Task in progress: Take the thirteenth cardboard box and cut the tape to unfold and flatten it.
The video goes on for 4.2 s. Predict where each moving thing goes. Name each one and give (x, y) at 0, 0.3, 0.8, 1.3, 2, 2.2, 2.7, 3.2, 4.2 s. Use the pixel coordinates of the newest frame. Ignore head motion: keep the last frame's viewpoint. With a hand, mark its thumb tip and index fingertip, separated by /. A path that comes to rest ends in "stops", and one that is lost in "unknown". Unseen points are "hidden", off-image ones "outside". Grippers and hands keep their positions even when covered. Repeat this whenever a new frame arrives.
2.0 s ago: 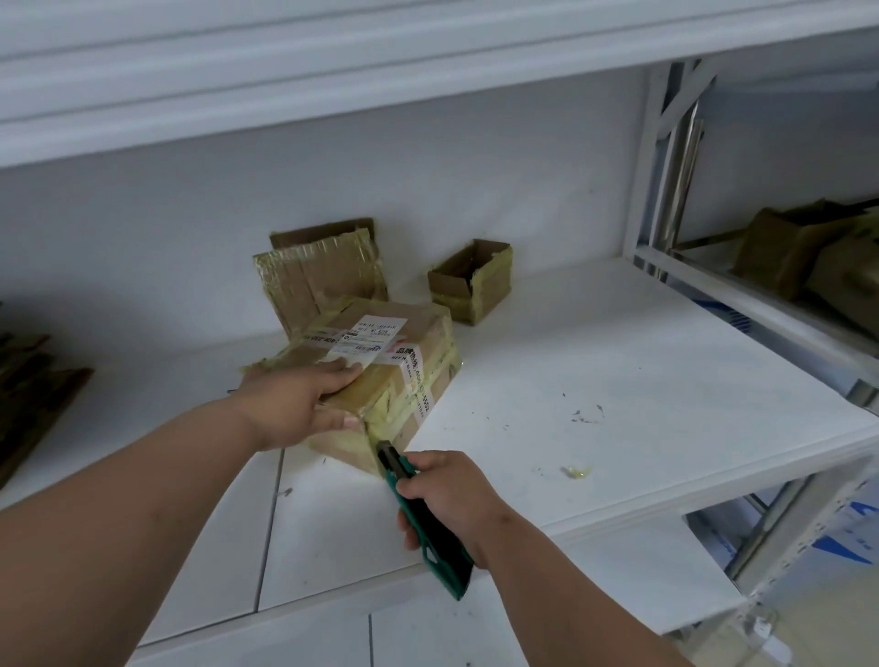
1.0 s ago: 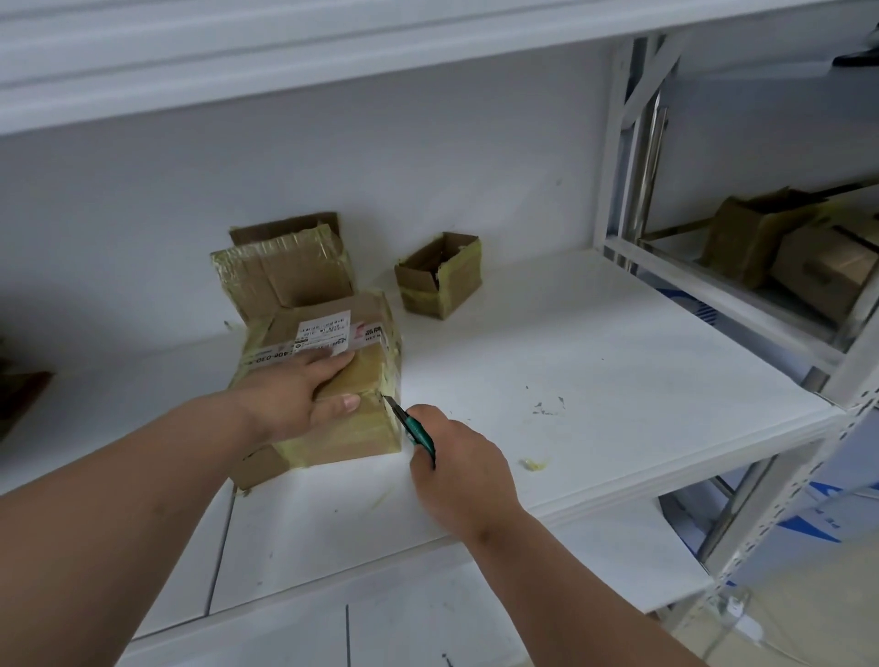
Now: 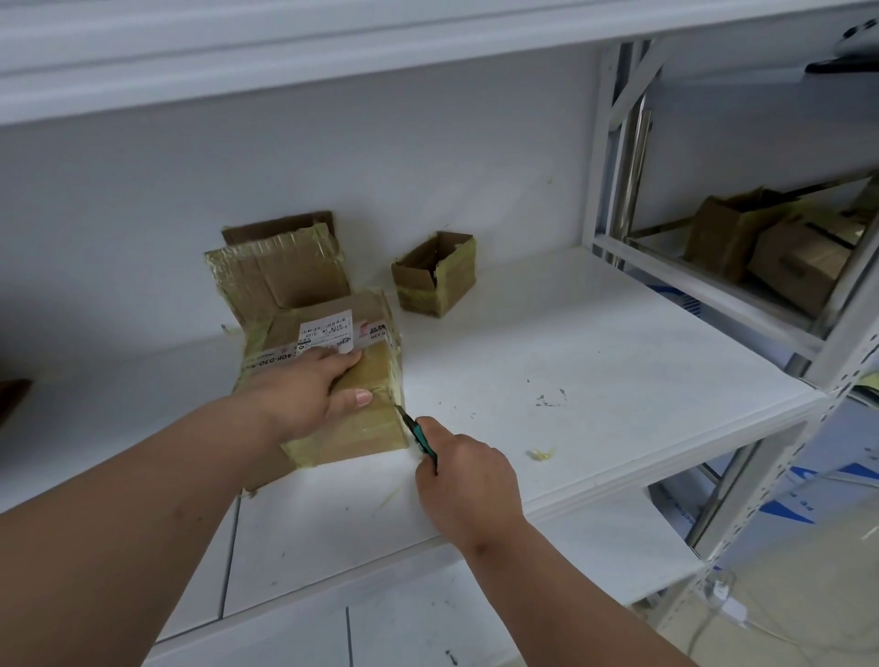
medium cardboard box with white label: (327, 381) (326, 381) (325, 378) (327, 376) (327, 376) (325, 377) (322, 373) (323, 375) (344, 373)
green utility knife: (422, 440) (424, 448) (422, 442) (417, 432) (418, 450) (420, 457) (429, 445) (417, 436) (454, 476)
right hand: (436, 450)/(415, 416) (447, 465)/(426, 442) (442, 462)/(427, 450) (435, 454)/(421, 444) (439, 475)/(433, 478) (443, 479)/(438, 480) (434, 452)/(428, 451) (432, 459)/(428, 457) (441, 448)/(429, 448)

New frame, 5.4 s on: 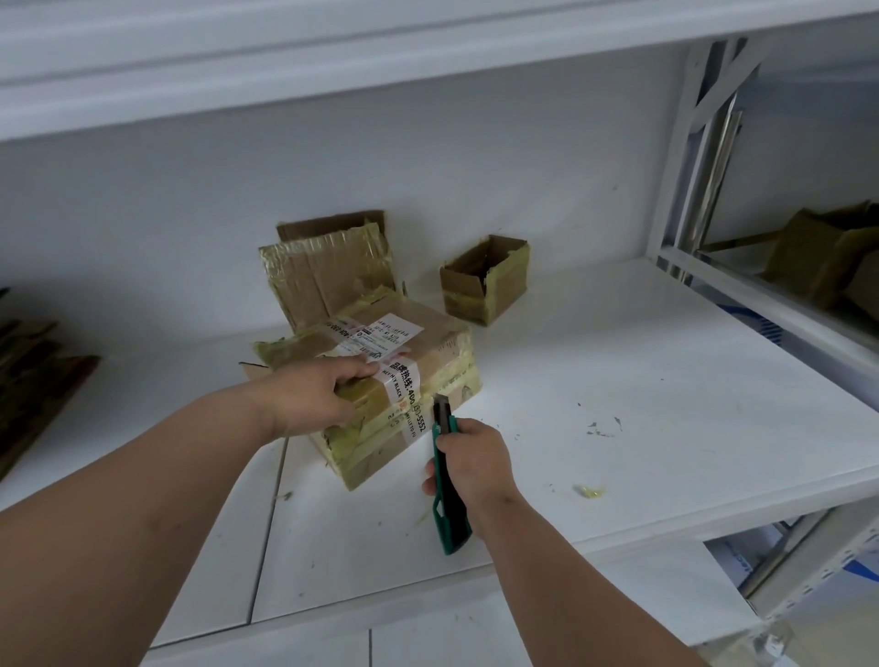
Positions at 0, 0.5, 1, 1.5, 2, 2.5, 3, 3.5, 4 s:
green utility knife: (448, 479) (442, 473) (388, 527) (397, 549) (505, 464) (527, 448) (549, 433) stops
left hand: (353, 413)/(384, 361) (352, 413)/(385, 361) (367, 404)/(385, 360) (360, 404)/(390, 374) (385, 441)/(379, 362) (376, 423)/(379, 361) (345, 402)/(357, 365) (344, 374)/(332, 389) (345, 371)/(338, 384)
right hand: (455, 454)/(435, 445) (441, 445)/(428, 434) (387, 491)/(366, 483) (381, 517)/(365, 518) (506, 455)/(512, 410) (503, 410)/(507, 376) (468, 403)/(475, 364) (430, 390)/(465, 377) (459, 394)/(463, 393)

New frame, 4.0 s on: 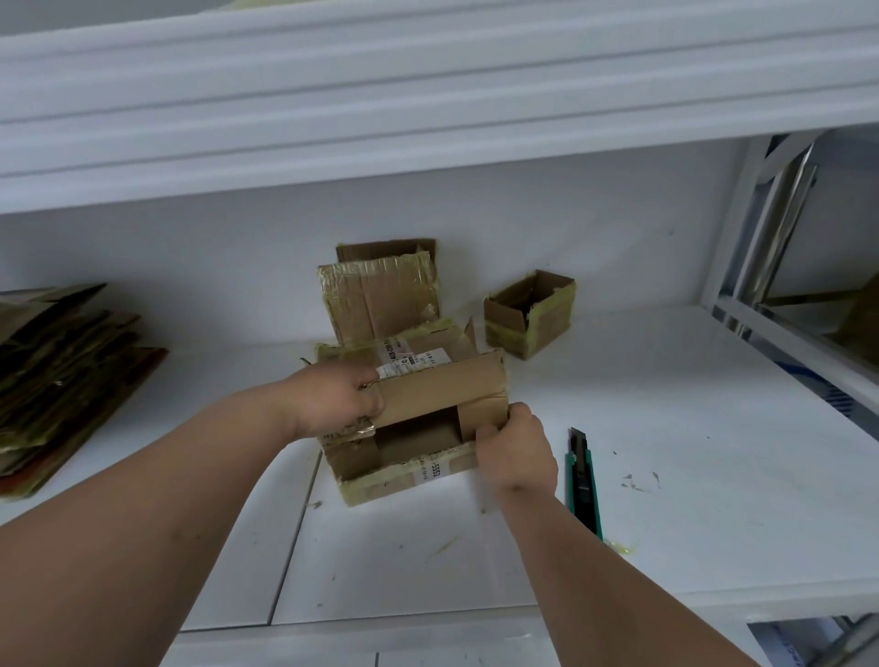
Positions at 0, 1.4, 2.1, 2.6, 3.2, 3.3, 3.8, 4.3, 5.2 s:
medium cardboard box with white label: (412, 410) (402, 400) (394, 375) (397, 384) (361, 420) (354, 425) (357, 461) (371, 477) (383, 481)
left hand: (385, 393)/(377, 405) (348, 345)/(286, 344) (353, 386)/(293, 337) (317, 385)/(316, 317) (235, 458)/(274, 415) (240, 441)/(262, 438) (328, 471)/(314, 441) (335, 469)/(325, 447) (362, 467)/(373, 436)
right hand: (492, 427)/(496, 426) (490, 393)/(483, 365) (474, 361)/(467, 356) (495, 362)/(490, 356) (447, 435)/(420, 398) (440, 449)/(411, 412) (393, 490)/(388, 468) (416, 475)/(422, 475) (417, 507)/(439, 509)

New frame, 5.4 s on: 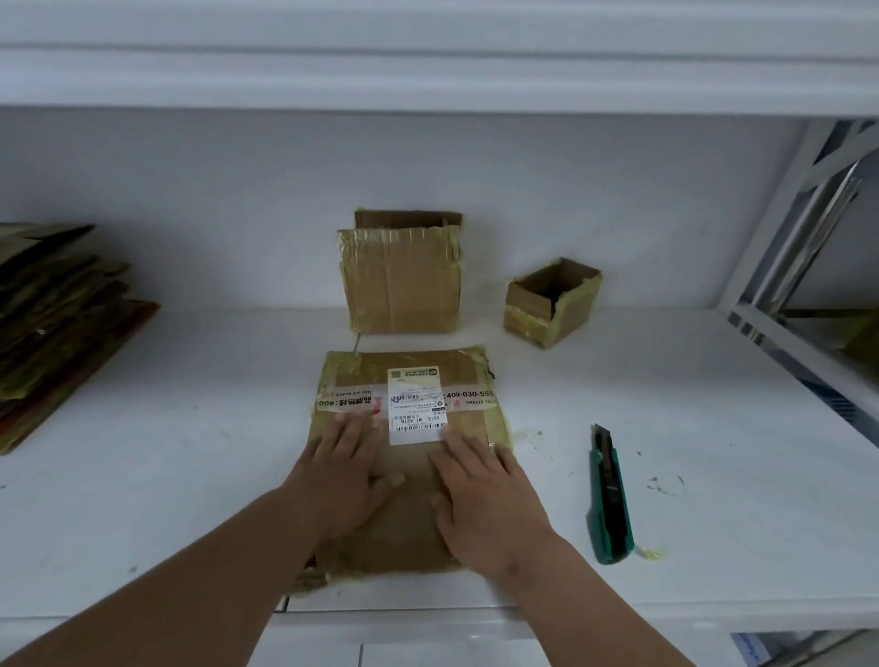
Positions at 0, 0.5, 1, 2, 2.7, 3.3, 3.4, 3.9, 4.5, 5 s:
medium cardboard box with white label: (407, 463) (408, 474) (408, 474) (401, 474) (406, 483) (404, 495) (401, 497) (278, 507) outside outside
left hand: (412, 468)/(378, 414) (408, 474)/(391, 432) (396, 451)/(391, 417) (401, 450)/(380, 403) (398, 495)/(384, 448) (344, 492)/(312, 480) (328, 491)/(305, 479) (173, 499)/(160, 476) outside outside
right hand: (430, 483)/(429, 447) (420, 480)/(441, 451) (424, 458)/(448, 419) (411, 447)/(433, 397) (405, 517)/(435, 453) (465, 498)/(489, 474) (478, 500)/(484, 473) (396, 500)/(383, 486) (95, 440)/(100, 370) outside

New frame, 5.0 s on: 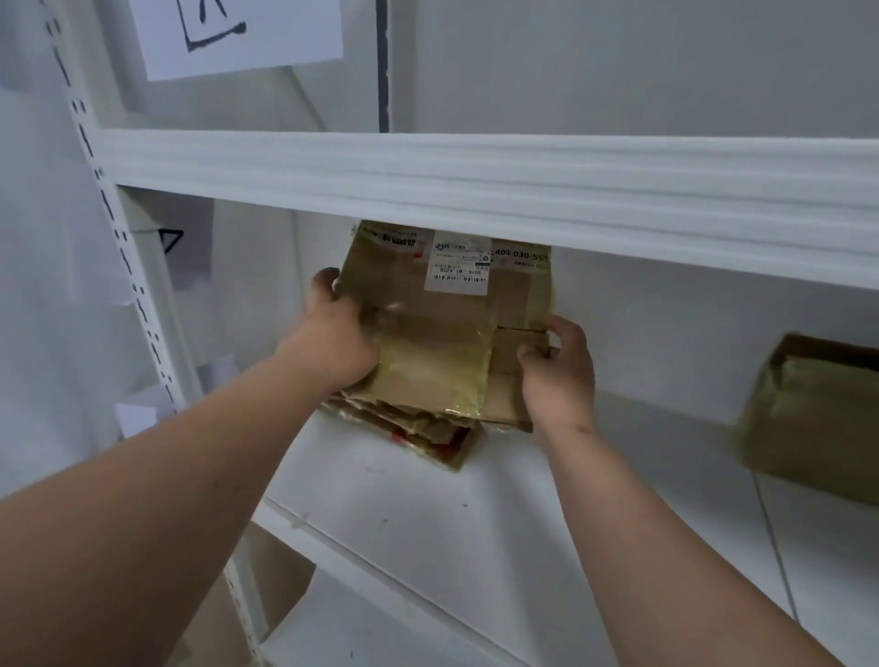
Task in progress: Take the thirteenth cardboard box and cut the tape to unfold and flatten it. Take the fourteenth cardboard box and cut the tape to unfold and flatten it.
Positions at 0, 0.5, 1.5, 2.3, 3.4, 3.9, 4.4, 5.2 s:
medium cardboard box with white label: (439, 323) (416, 305) (408, 309) (553, 305) hidden hidden hidden hidden
left hand: (366, 342)/(362, 291) (365, 304)/(383, 288) (405, 325)/(420, 299) (847, 540)/(826, 478) outside outside outside (871, 526)/(860, 507)
right hand: (527, 345)/(541, 314) (455, 332)/(473, 306) (450, 356)/(467, 344) outside outside outside outside outside

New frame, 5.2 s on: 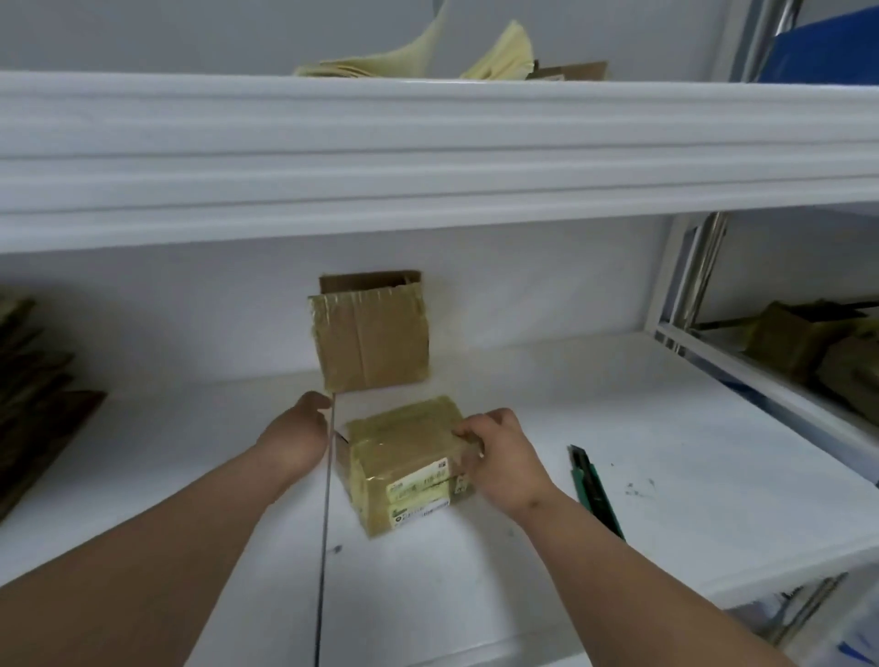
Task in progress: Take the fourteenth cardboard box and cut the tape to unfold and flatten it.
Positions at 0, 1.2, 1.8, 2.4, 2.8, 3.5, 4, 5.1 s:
green utility knife: (593, 495) (502, 470) (475, 459) (467, 457) (464, 454) (466, 474) (470, 498) (498, 532)
small taped cardboard box: (408, 463) (385, 474) (381, 474) (379, 478) (378, 476) (376, 485) (376, 484) (398, 470)
left hand: (328, 417)/(335, 403) (434, 434)/(414, 420) (422, 434)/(414, 420) (413, 430)/(412, 422) (413, 425)/(412, 424) (417, 431)/(413, 431) (417, 431)/(412, 431) (437, 442)/(408, 412)
right hand: (464, 452)/(455, 430) (533, 497)/(511, 467) (486, 475)/(469, 448) (475, 474)/(457, 450) (457, 460)/(453, 447) (465, 480)/(453, 457) (475, 498)/(463, 485) (490, 494)/(479, 484)

